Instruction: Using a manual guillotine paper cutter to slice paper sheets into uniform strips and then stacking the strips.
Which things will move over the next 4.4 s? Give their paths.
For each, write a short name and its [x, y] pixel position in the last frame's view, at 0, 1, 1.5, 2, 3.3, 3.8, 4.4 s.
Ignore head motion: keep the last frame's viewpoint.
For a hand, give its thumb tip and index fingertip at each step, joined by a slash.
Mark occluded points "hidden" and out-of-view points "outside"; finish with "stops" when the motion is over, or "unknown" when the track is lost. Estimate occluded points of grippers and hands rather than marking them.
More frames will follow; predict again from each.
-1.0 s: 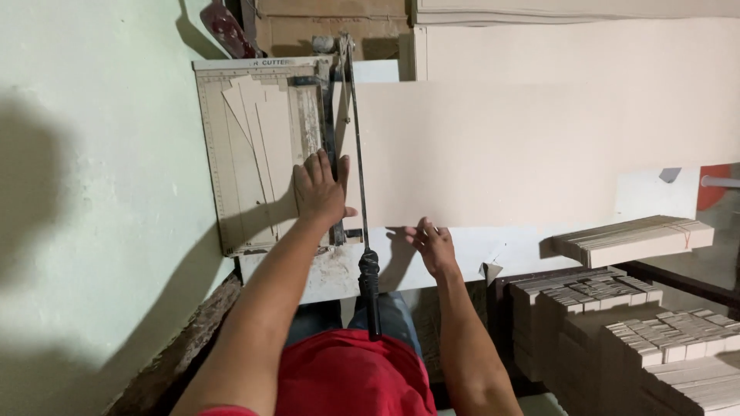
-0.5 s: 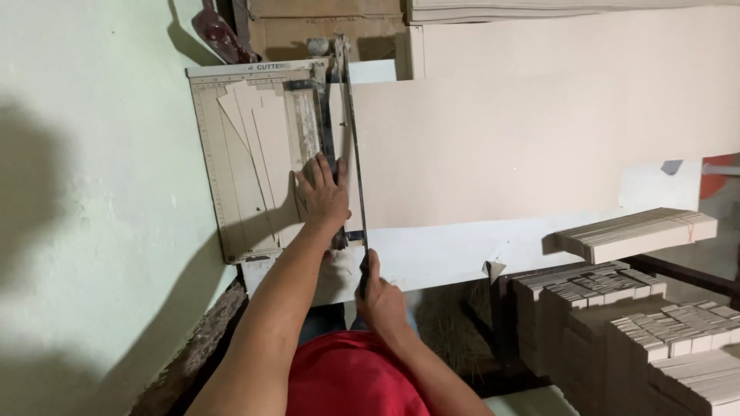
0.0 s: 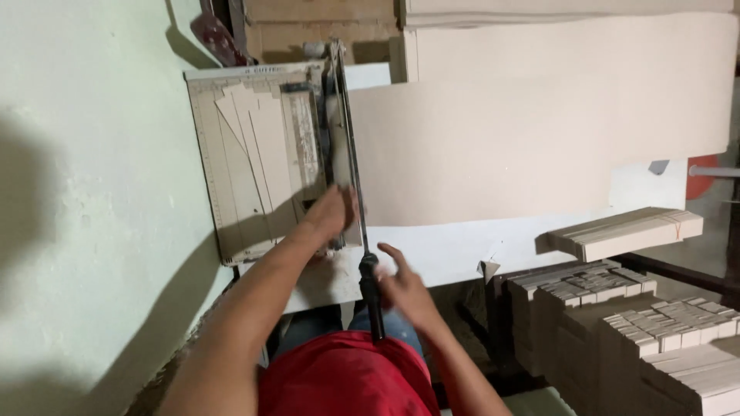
guillotine blade arm with black handle: [363, 231] [363, 231] [359, 219] [360, 228] [358, 216] [364, 230] [364, 230]
large beige paper sheet: [481, 150] [463, 148] [465, 151] [474, 148] [457, 149] [465, 147] [463, 165]
beige paper strip: hidden hidden hidden hidden hidden [341, 149] [274, 159]
left hand: [331, 191]/[336, 188] [350, 209]/[335, 159] [343, 212]/[335, 155] [350, 215]/[342, 204] [343, 211]/[335, 157] [360, 204]/[359, 191] [290, 212]/[303, 197]
right hand: [378, 265]/[386, 242] [421, 213]/[421, 222] [350, 290]/[368, 248] [382, 265]/[397, 240] [348, 286]/[370, 247] [362, 280]/[381, 244] [438, 229]/[439, 237]

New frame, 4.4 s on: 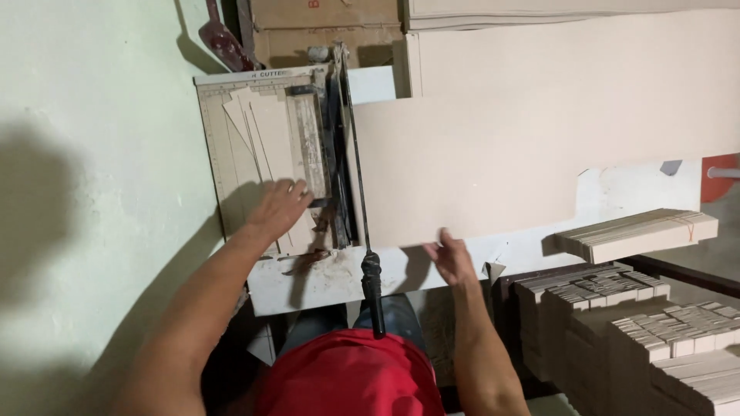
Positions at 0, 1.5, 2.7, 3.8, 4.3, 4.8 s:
large beige paper sheet: [467, 166] [462, 155] [462, 155] [514, 151] [571, 133] [513, 166]
stack of beige paper strips: [266, 157] [266, 157] [274, 157] [266, 162] [268, 168] [262, 171]
left hand: [296, 213]/[309, 198] [353, 221]/[347, 216] [277, 142]/[247, 135] [284, 202]/[249, 193] [298, 243]/[263, 220] [291, 314]/[275, 301]
right hand: [443, 231]/[444, 239] [379, 279]/[387, 253] [457, 236]/[475, 236] [584, 218]/[598, 211] [736, 128]/[736, 142] [493, 227]/[495, 214]

